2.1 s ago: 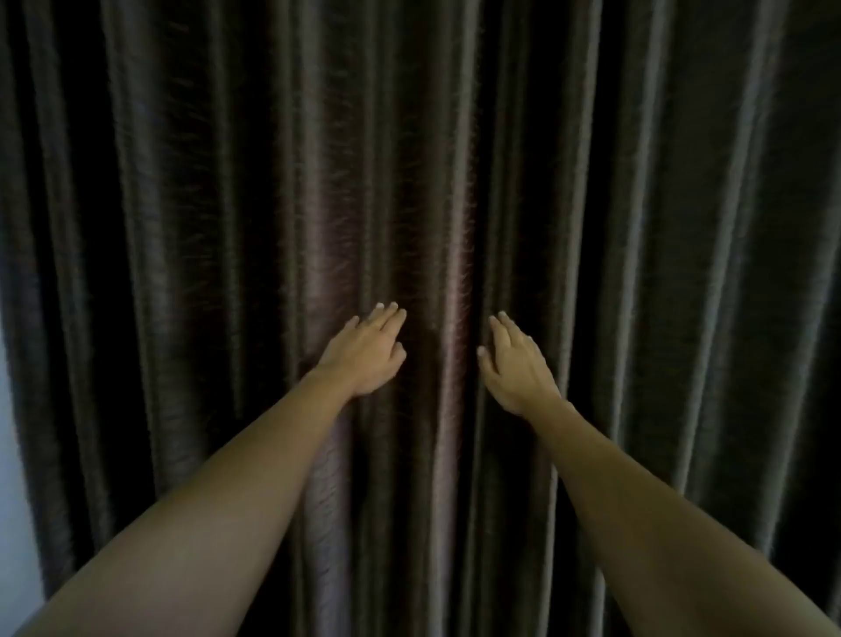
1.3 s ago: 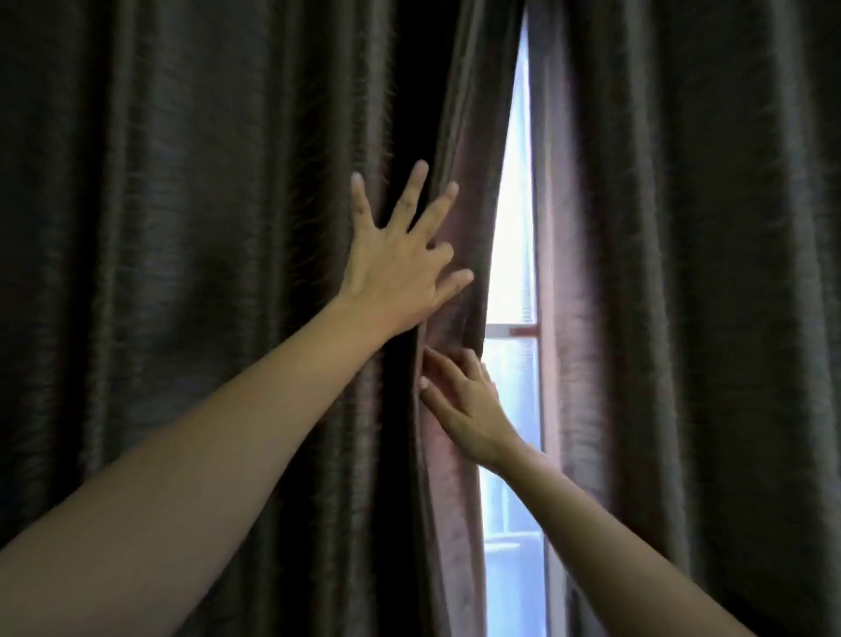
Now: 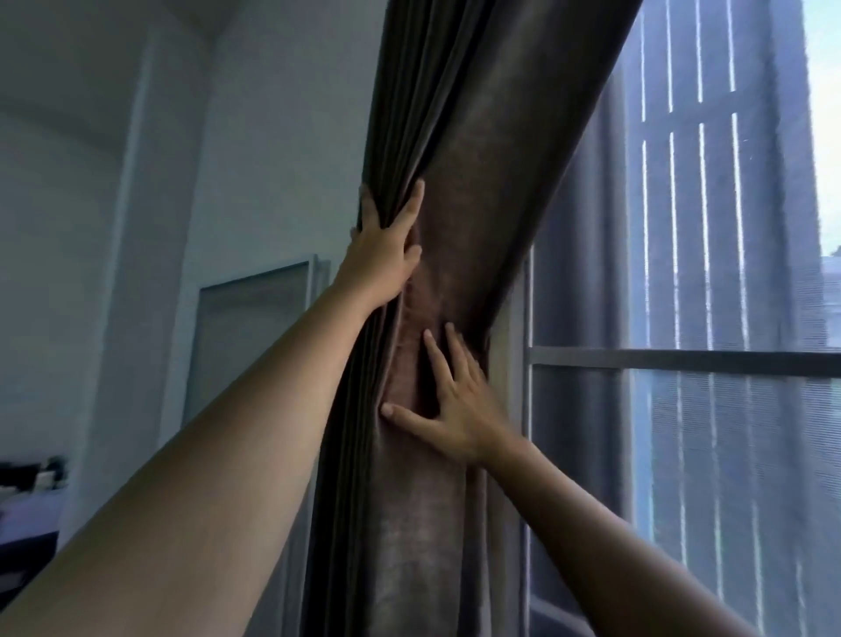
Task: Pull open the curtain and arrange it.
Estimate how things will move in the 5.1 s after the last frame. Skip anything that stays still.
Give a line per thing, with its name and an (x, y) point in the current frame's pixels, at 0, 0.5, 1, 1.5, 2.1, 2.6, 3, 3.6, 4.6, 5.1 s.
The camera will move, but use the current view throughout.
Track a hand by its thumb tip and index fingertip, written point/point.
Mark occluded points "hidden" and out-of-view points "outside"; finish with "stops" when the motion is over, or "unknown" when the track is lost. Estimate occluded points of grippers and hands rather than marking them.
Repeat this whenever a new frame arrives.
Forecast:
brown curtain panel: (420, 315) (441, 312) (582, 257) hidden hidden hidden hidden hidden hidden hidden
left hand: (415, 248)/(415, 183) (434, 238)/(463, 142) outside unknown
right hand: (382, 410)/(425, 326) (426, 378)/(438, 317) outside unknown

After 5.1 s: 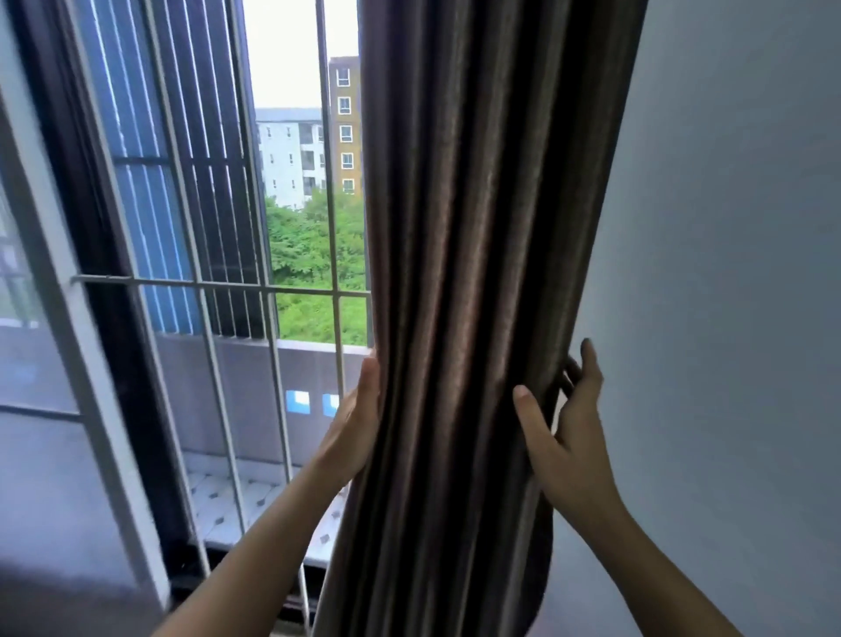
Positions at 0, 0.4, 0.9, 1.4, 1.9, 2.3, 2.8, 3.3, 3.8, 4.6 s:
brown curtain panel: (473, 315) (464, 393) (491, 376) (542, 330) (528, 360) (506, 399) (498, 417) (501, 429) (500, 432) (519, 448)
left hand: (378, 356)/(411, 356) (387, 389)/(452, 395) (425, 342)/(423, 313) (400, 298)/(391, 233) (417, 326)/(433, 342) (445, 345)/(450, 365) (426, 345)/(424, 363) (440, 358)/(455, 374) (448, 355)/(457, 339) (507, 375)/(482, 339)
right hand: (514, 382)/(585, 328) (505, 447)/(531, 387) (572, 395)/(575, 348) (447, 375)/(455, 331) (410, 487)/(420, 424) (388, 507)/(400, 437) (437, 446)/(459, 401) (407, 529)/(417, 463) (492, 472)/(489, 448) (448, 564)/(427, 515)

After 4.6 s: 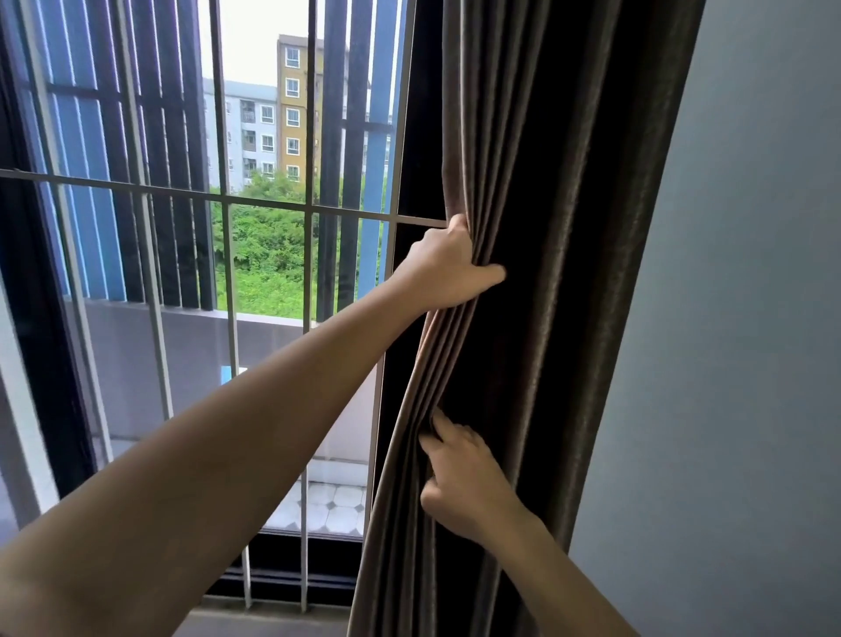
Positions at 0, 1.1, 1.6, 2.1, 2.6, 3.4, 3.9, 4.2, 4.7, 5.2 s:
brown curtain panel: (526, 315) (524, 325) (521, 330) (479, 335) (489, 309) (487, 301) (499, 310) (510, 310) (664, 340) (664, 328)
brown fabric curtain tieback: hidden hidden hidden (501, 542) (501, 542) (501, 542) (501, 542) (501, 542) (501, 542) (520, 487)
left hand: (504, 265)/(473, 242) (498, 257)/(481, 239) (479, 270)/(469, 239) (482, 270)/(475, 245) (491, 284)/(483, 271) (472, 272)/(471, 254) (512, 284)/(509, 239) (544, 276)/(524, 240) (495, 446)/(484, 439) (519, 452)/(517, 455)
right hand: (431, 469)/(407, 428) (458, 442)/(441, 401) (579, 337)/(653, 291) (473, 429)/(461, 382) (475, 381)/(467, 346) (553, 267)/(480, 263) (414, 364)/(466, 313) (459, 381)/(479, 342) (622, 382)/(628, 355) (629, 378)/(634, 361)

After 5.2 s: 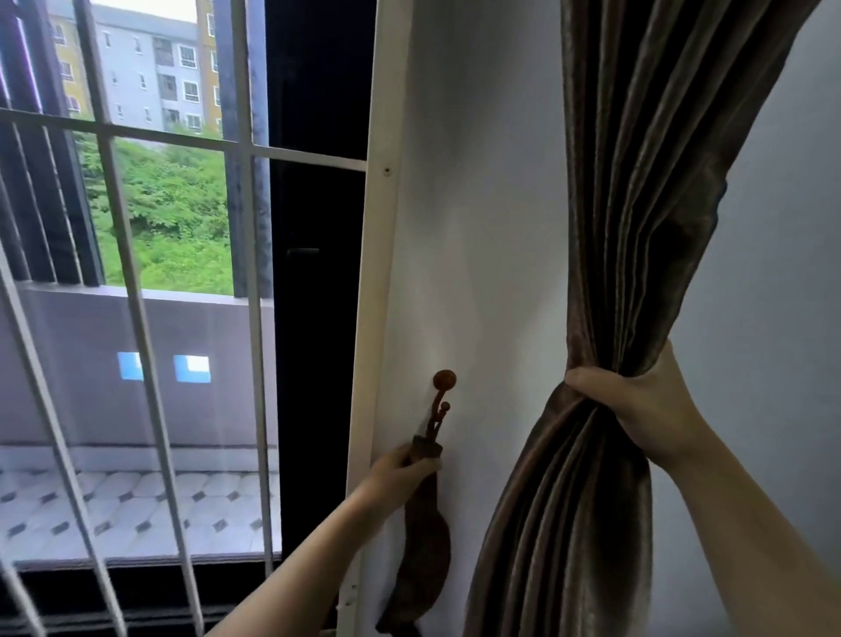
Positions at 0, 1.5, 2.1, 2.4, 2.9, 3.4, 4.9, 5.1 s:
brown curtain panel: (620, 309) (373, 296) (384, 293) (378, 285) (384, 264) (390, 293) (379, 304) (361, 290)
brown fabric curtain tieback: (424, 539) outside outside outside (444, 585) (328, 588) (316, 593) (300, 553)
left hand: (442, 461)/(441, 462) (405, 463)/(354, 434) (410, 396)/(341, 351) (408, 395)/(328, 347) (415, 400)/(330, 348) (367, 433)/(377, 375) (345, 390)/(322, 401) (326, 371)/(284, 389)
right hand: (572, 379)/(579, 355) (322, 282)/(363, 240) (356, 338)/(371, 271) (426, 467)/(416, 387) (452, 382)/(455, 381) (394, 464)/(386, 387) (355, 464)/(375, 386) (346, 466)/(370, 386)

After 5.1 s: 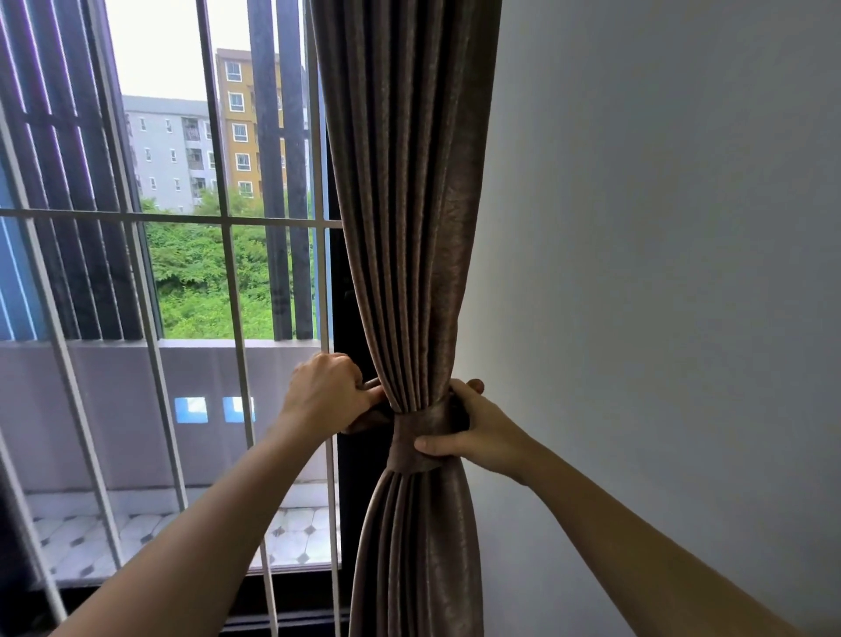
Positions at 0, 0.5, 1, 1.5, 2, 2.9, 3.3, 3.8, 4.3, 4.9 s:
brown curtain panel: (413, 315) (413, 310) (416, 317) (410, 328) (413, 330) (401, 305) (406, 294) (402, 315) (399, 308) (405, 318)
brown fabric curtain tieback: (418, 440) (416, 439) (415, 436) (412, 433) (416, 427) (423, 420) (423, 413) (429, 413) (425, 412) (431, 414)
left hand: (389, 378)/(357, 395) (368, 403)/(363, 391) (377, 408)/(362, 412) (353, 413)/(345, 422) (410, 441)/(390, 457) (397, 406)/(403, 403) (410, 393)/(404, 381) (396, 396)/(390, 390) (393, 408)/(389, 399) (402, 410)/(399, 399)
right hand: (413, 440)/(422, 386) (400, 430)/(423, 377) (403, 434)/(427, 380) (416, 445)/(430, 386) (436, 439)/(438, 408) (410, 462)/(419, 395) (468, 412)/(458, 401) (496, 401)/(485, 397) (473, 394)/(465, 397) (479, 400)/(476, 407)

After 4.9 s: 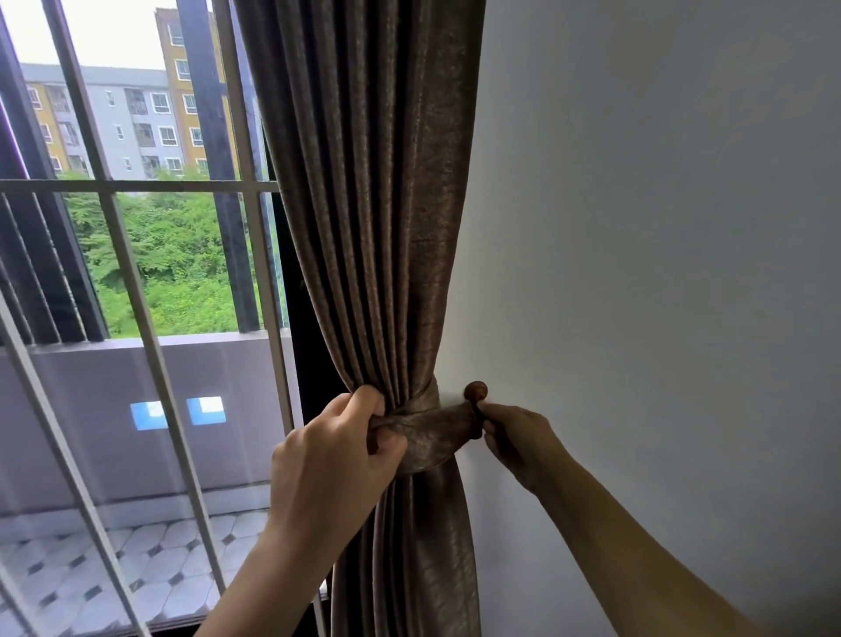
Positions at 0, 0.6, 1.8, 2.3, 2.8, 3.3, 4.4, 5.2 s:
brown curtain panel: (381, 315) (385, 319) (389, 334) (389, 322) (396, 323) (417, 341) (421, 343) (418, 337)
left hand: (385, 442)/(379, 429) (385, 438)/(377, 426) (382, 437)/(381, 421) (386, 434)/(387, 417) (392, 439)/(359, 413) (385, 466)/(399, 473) (408, 524)/(402, 505) (392, 498)/(388, 496)
right hand: (480, 407)/(477, 415) (482, 410)/(476, 417) (466, 436)/(473, 432) (467, 446)/(471, 427) (494, 413)/(497, 383) (456, 493)/(442, 494) (428, 518)/(434, 498) (427, 514)/(431, 499)

